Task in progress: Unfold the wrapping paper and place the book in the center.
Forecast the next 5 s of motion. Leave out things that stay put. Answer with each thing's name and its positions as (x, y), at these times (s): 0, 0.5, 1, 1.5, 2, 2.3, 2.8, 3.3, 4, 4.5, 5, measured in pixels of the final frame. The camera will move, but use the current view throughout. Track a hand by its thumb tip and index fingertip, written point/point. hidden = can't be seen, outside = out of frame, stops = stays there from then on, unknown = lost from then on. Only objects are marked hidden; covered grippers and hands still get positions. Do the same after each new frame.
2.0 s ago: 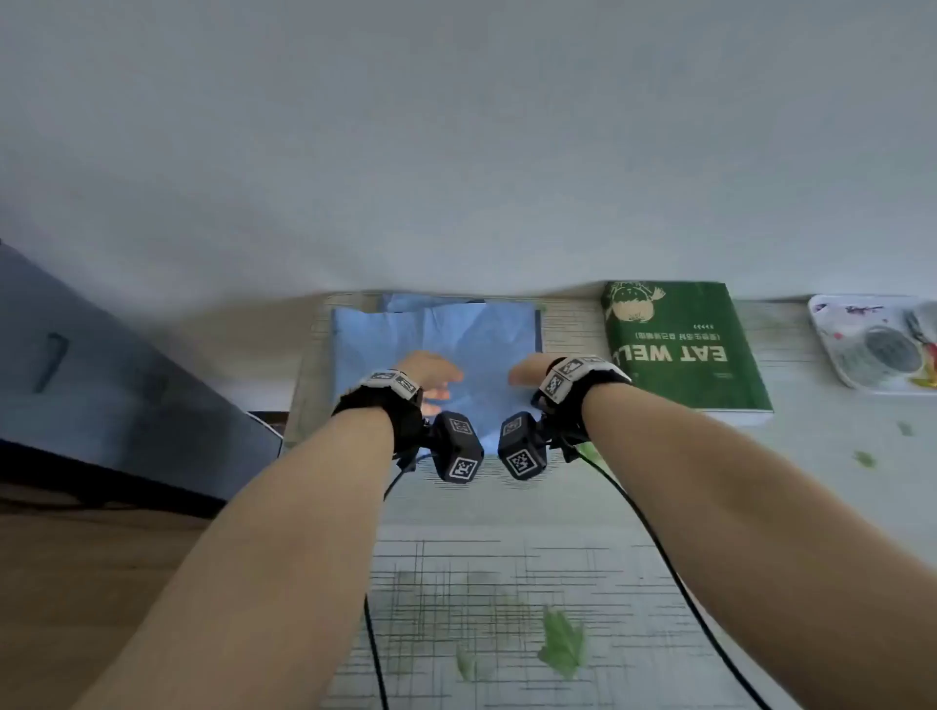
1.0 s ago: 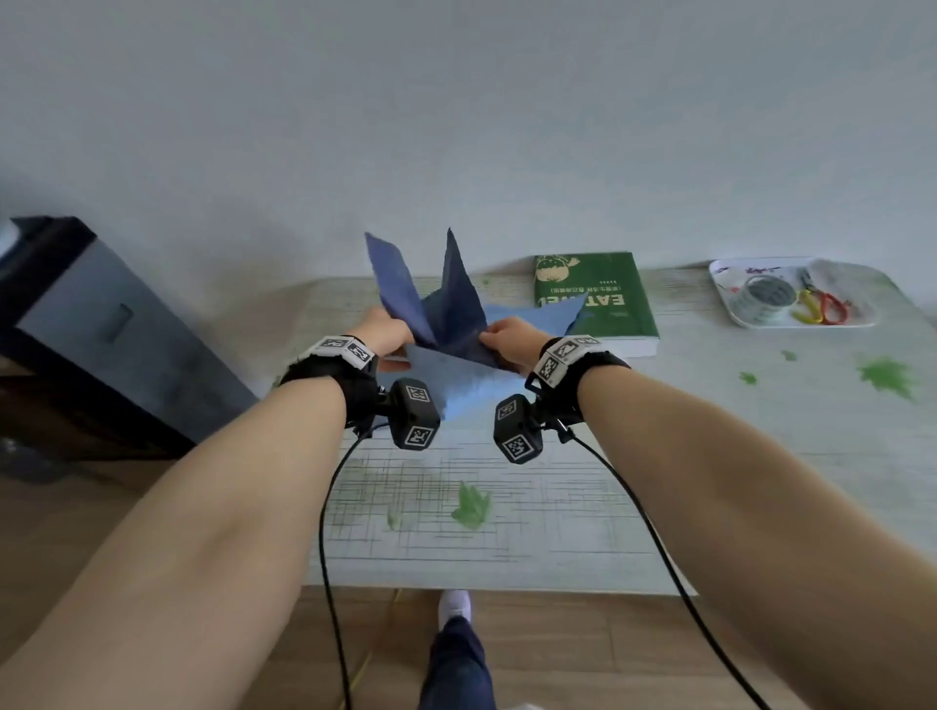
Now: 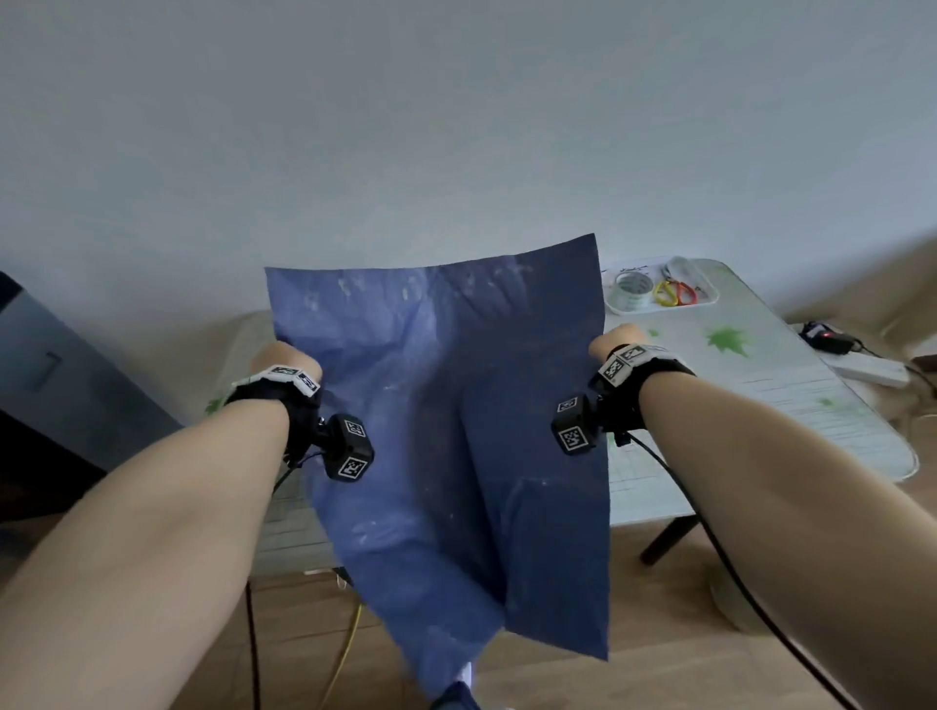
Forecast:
blue wrapping paper: (451, 439) (441, 313) (400, 257) (378, 160) (397, 157) (400, 182) (417, 421) stops
green "EAT WELL" book: (401, 100) (401, 100) (401, 100) (401, 100) (401, 100) (401, 100) (401, 100) (401, 100) (386, 239) (394, 242) (422, 327)
left hand: (317, 370)/(305, 368) (324, 307)/(282, 295) (356, 268)/(298, 237) (388, 260)/(393, 266) (381, 269)/(374, 276) (379, 253)/(367, 259) (353, 224)/(351, 224) (343, 213)/(357, 225) (341, 250)/(319, 247) (349, 272)/(321, 252) (348, 323)/(316, 310)
right hand: (595, 344)/(601, 341) (541, 308)/(581, 291) (462, 277)/(505, 262) (430, 232)/(451, 226) (523, 201)/(533, 197) (513, 193)/(531, 175) (449, 204)/(452, 210) (409, 163)/(406, 146) (402, 262)/(438, 229) (442, 262)/(457, 220) (481, 316)/(468, 289)

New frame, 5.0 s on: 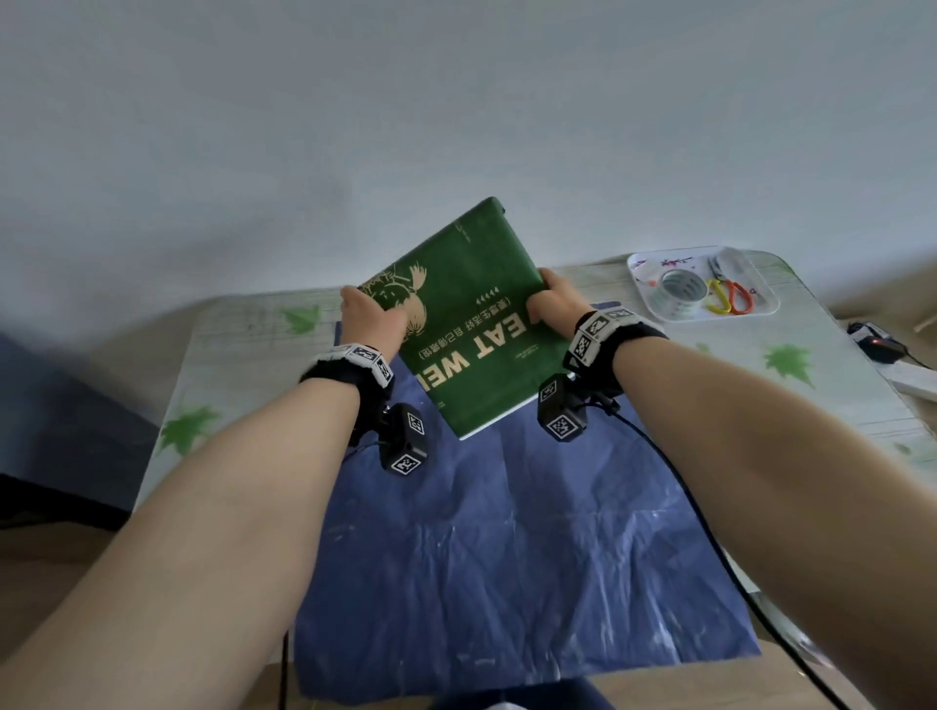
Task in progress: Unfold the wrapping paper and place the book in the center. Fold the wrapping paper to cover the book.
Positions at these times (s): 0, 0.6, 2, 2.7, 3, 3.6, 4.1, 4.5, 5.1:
blue wrapping paper: (505, 461) (505, 461) (505, 461) (505, 461) (505, 461) (364, 207) (362, 191) (343, 193) (418, 172)
green "EAT WELL" book: (466, 319) (521, 343) (371, 233) stops
left hand: (391, 315)/(357, 297) (457, 340)/(446, 390) (402, 285)/(419, 279) (407, 270)/(410, 243) (413, 338)/(389, 263) (328, 327)/(330, 310) (309, 253)/(316, 259) (293, 248)/(303, 248) (336, 268)/(316, 240)
right hand: (537, 318)/(522, 283) (568, 332)/(603, 300) (512, 270)/(494, 268) (481, 332)/(451, 256) (466, 310)/(426, 244) (470, 250)/(460, 258) (463, 219)/(453, 214) (372, 253)/(388, 241) (449, 228)/(445, 202)

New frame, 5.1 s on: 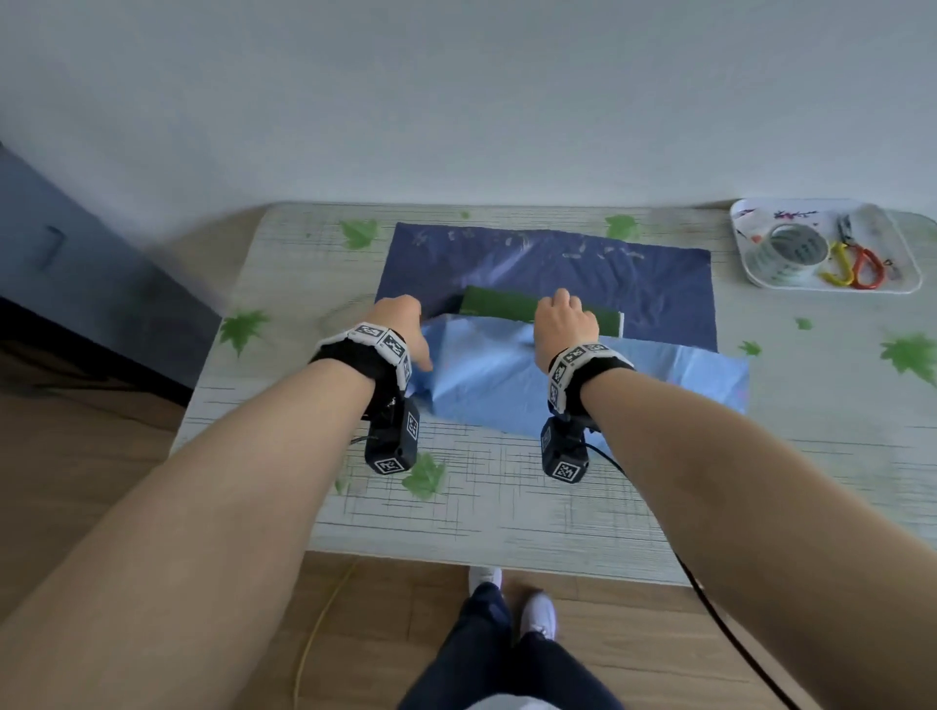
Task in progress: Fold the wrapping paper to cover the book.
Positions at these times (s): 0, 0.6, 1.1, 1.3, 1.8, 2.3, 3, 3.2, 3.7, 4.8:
blue wrapping paper: (549, 334) (613, 308) (627, 305) (633, 312) (632, 368) (601, 416) (542, 403) (538, 394) (540, 391) (495, 336)
green "EAT WELL" book: (530, 309) (530, 309) (530, 309) (530, 309) (530, 309) (530, 309) (554, 385) (547, 372) (561, 340) (541, 341)
left hand: (426, 369)/(412, 334) (464, 311)/(451, 279) (477, 303)/(470, 302) (479, 307)/(464, 290) (462, 376)/(444, 362) (535, 438)/(533, 377) (496, 388)/(504, 380) (498, 382)/(502, 382) (543, 383)/(537, 334) (593, 333)/(600, 307)
right hand: (550, 338)/(551, 308) (573, 341)/(594, 316) (567, 316)/(615, 291) (586, 330)/(608, 296) (615, 401)/(623, 372) (646, 463)/(666, 443) (589, 427)/(603, 416) (573, 414)/(596, 376) (571, 393)/(598, 381) (732, 310)/(718, 306)

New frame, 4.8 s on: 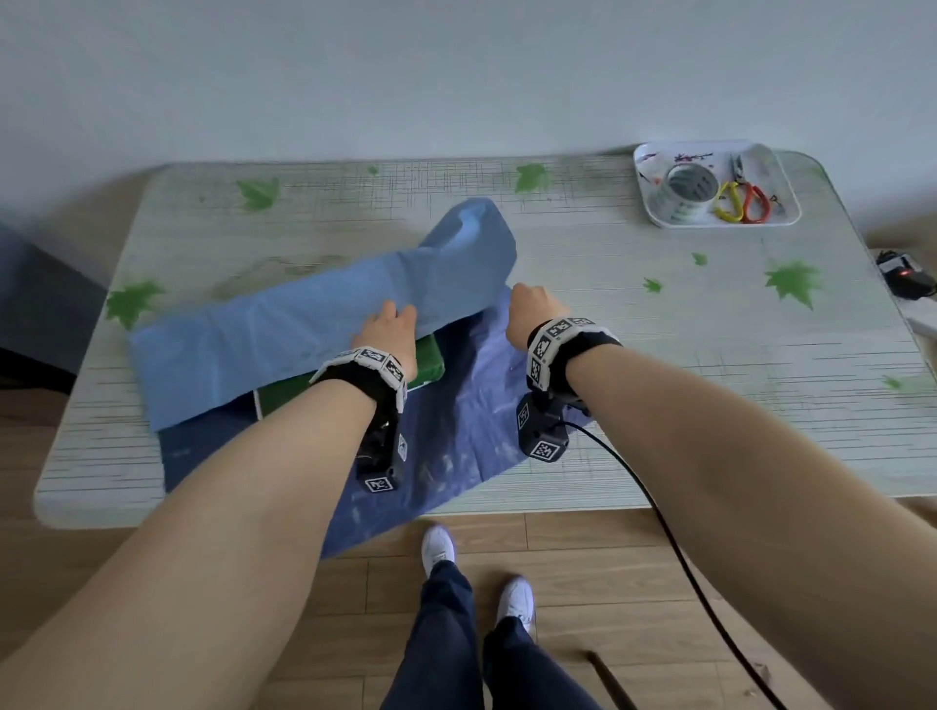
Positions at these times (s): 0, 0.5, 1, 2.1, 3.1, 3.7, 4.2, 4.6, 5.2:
blue wrapping paper: (351, 366) (325, 400) (274, 470) (261, 531) (360, 569) (340, 489) (351, 466) (313, 404) (304, 303)
green "EAT WELL" book: (344, 378) (306, 389) (232, 456) (232, 456) (356, 571) (331, 490) (346, 462) (302, 393) (302, 393)
left hand: (397, 359)/(404, 330) (383, 361)/(382, 342) (322, 398)/(324, 376) (300, 488)/(306, 429) (322, 555)/(325, 517) (291, 510)/(286, 451) (297, 492)/(299, 442) (293, 437)/(303, 422) (302, 412)/(310, 363)
right hand: (526, 311)/(519, 308) (514, 344)/(515, 340) (428, 361)/(432, 343) (390, 407)/(373, 390) (394, 530)/(381, 525) (359, 511)/(345, 432) (406, 472)/(373, 425) (354, 464)/(349, 432) (349, 371)/(349, 369)

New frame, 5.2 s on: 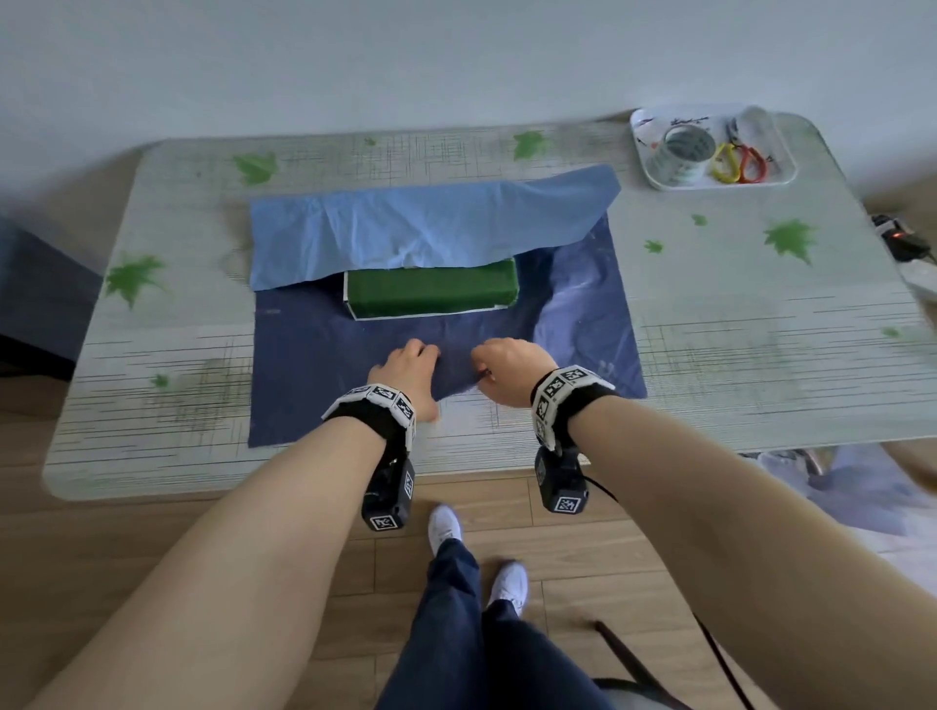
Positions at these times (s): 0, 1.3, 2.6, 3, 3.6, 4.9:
blue wrapping paper: (439, 300) (412, 392) (552, 345) (583, 317) (679, 395) (661, 417)
left hand: (429, 412)/(432, 361) (307, 432)/(316, 437) (416, 345)/(386, 315) (415, 375)/(377, 341) (494, 374)/(476, 322) (620, 404)/(612, 381)
right hand: (487, 373)/(481, 370) (491, 382)/(480, 376) (520, 340)/(535, 320) (553, 310)/(560, 297) (657, 381)/(663, 361) (711, 397)/(737, 397)

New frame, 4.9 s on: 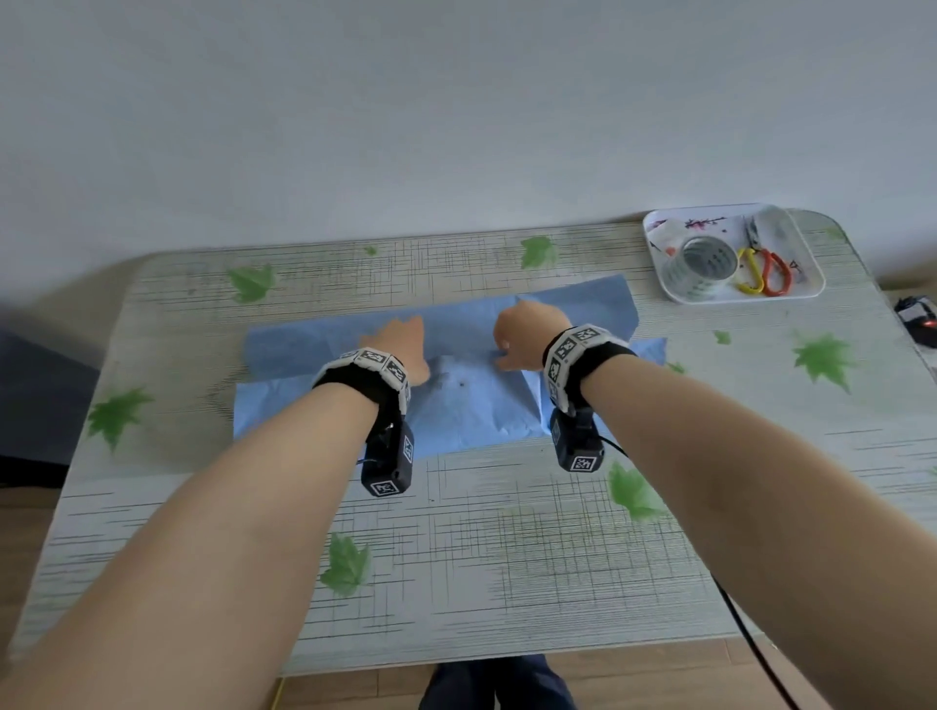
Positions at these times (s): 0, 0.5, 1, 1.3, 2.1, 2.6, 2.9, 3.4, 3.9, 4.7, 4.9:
blue wrapping paper: (454, 373) (294, 386) (243, 388) (208, 345) (288, 340) (455, 303) (536, 278) (620, 273) (621, 270) (527, 374) (527, 374)
left hand: (414, 363)/(415, 345) (307, 380)/(296, 352) (300, 392)/(281, 371) (301, 375)/(258, 335) (282, 348)/(282, 333) (412, 292)/(411, 284) (496, 280)/(493, 262) (561, 276)/(557, 273) (541, 286)/(538, 287) (582, 337)/(588, 339) (561, 341)/(566, 334)
right hand: (501, 355)/(519, 353) (372, 343)/(386, 306) (425, 365)/(438, 343) (378, 330)/(380, 335) (372, 311)/(357, 292) (486, 293)/(499, 289) (578, 258)/(580, 266) (652, 269)/(658, 282) (609, 290)/(632, 292) (627, 374)/(615, 361) (633, 354)/(619, 341)

